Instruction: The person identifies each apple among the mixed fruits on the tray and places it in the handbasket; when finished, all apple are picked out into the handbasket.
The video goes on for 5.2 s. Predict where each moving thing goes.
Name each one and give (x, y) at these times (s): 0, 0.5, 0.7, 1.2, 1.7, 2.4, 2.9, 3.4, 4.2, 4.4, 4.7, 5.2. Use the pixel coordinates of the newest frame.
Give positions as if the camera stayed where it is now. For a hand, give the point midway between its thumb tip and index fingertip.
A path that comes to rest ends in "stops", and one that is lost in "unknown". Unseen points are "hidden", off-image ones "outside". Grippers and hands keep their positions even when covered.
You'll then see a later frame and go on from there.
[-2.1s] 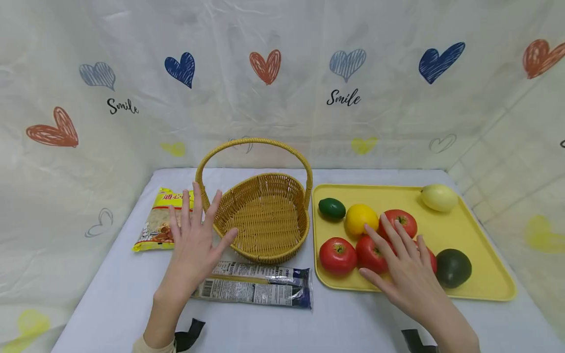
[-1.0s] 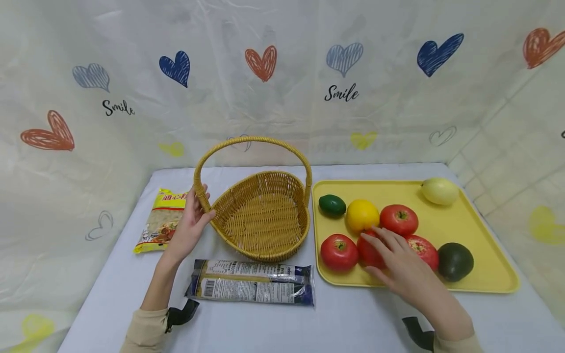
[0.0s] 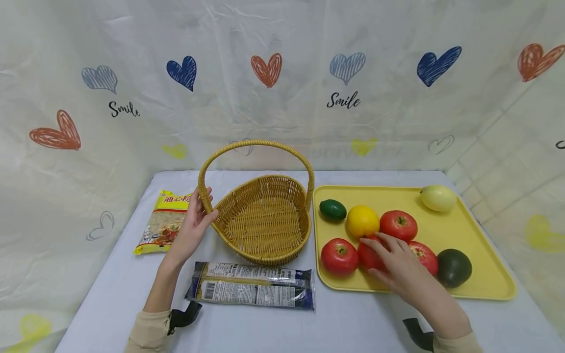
red apple: (372, 254) (373, 254) (374, 251) (338, 223) (284, 218) (253, 216) (250, 212) stops
right hand: (373, 259) (375, 260) (375, 257) (339, 231) (286, 227) (255, 222) (251, 218) (247, 206) (262, 216) (273, 223) (300, 234) (367, 249)

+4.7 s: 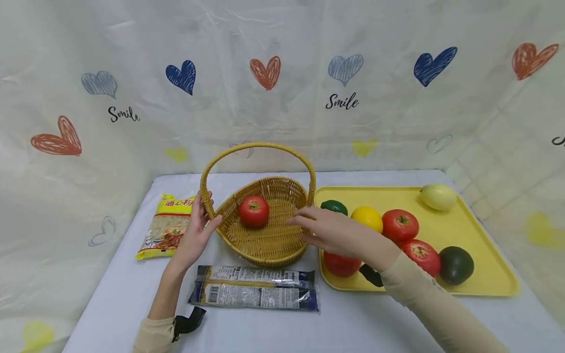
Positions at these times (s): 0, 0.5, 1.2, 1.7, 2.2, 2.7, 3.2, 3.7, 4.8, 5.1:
speckled red apple: (421, 258) (421, 258) (421, 258) (419, 258) (417, 258) (417, 258) (414, 262) (405, 265) (351, 248) (331, 246)
right hand: (303, 235) (370, 248) (407, 258) (417, 263) (415, 262) (414, 263) (411, 266) (401, 267) (348, 253) (328, 251)

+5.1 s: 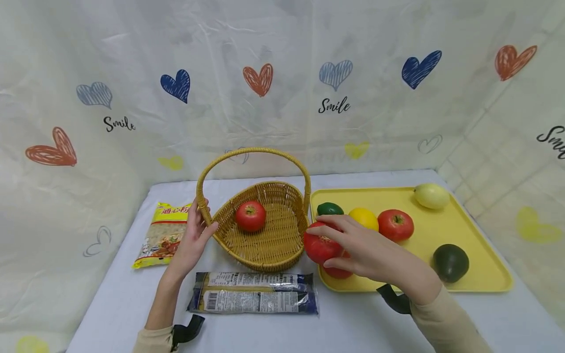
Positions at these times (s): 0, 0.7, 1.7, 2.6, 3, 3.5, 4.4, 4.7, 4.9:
speckled red apple: (322, 243) (289, 223) (274, 211) (276, 209) stops
right hand: (325, 252) (290, 231) (276, 215) (276, 210) (277, 211) (277, 212) (297, 245) (322, 257) (332, 260)

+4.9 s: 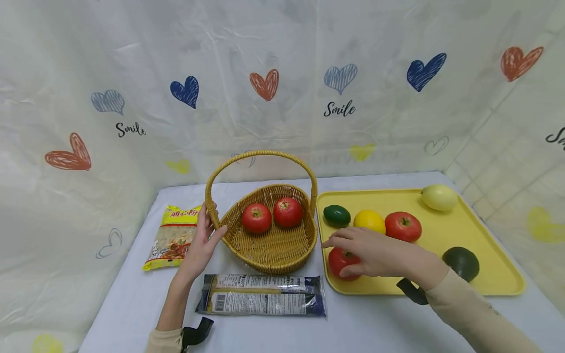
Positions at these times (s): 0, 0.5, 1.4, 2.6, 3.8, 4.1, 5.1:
red apple: (345, 262) (345, 262) (346, 262) (333, 258) (268, 240) (259, 243) (262, 248)
right hand: (339, 262) (352, 261) (348, 267) (335, 266) (270, 246) (262, 249) (265, 255)

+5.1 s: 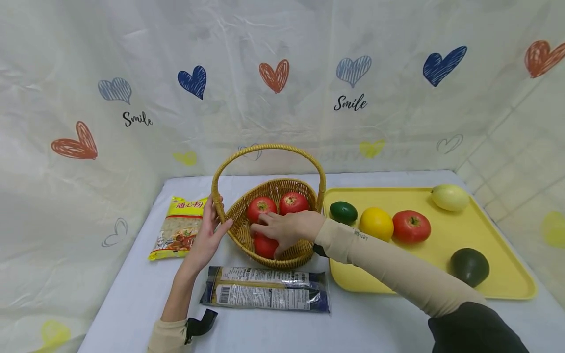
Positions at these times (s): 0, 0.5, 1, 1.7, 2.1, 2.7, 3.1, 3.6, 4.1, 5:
red apple: (411, 227) (411, 227) (411, 227) (411, 227) (411, 227) (411, 227) (409, 229) (399, 217) (351, 219) (260, 228)
right hand: (270, 249) (273, 247) (302, 239) (379, 230) (407, 228) (409, 230) (410, 233) (400, 221) (353, 227) (262, 236)

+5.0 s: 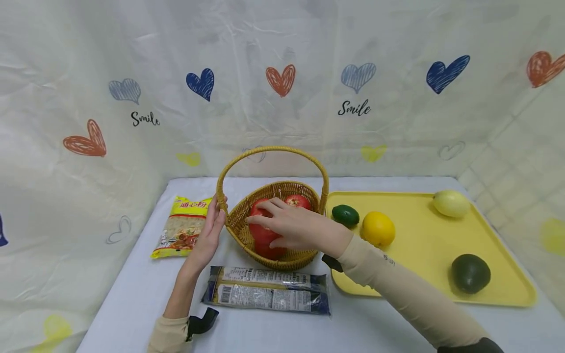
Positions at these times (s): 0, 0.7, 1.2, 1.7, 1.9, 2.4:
red apple: (264, 227) (243, 227) (244, 226) (253, 233) (259, 239) (264, 243)
right hand: (265, 236) (243, 236) (245, 234) (254, 239) (260, 244) (266, 248)

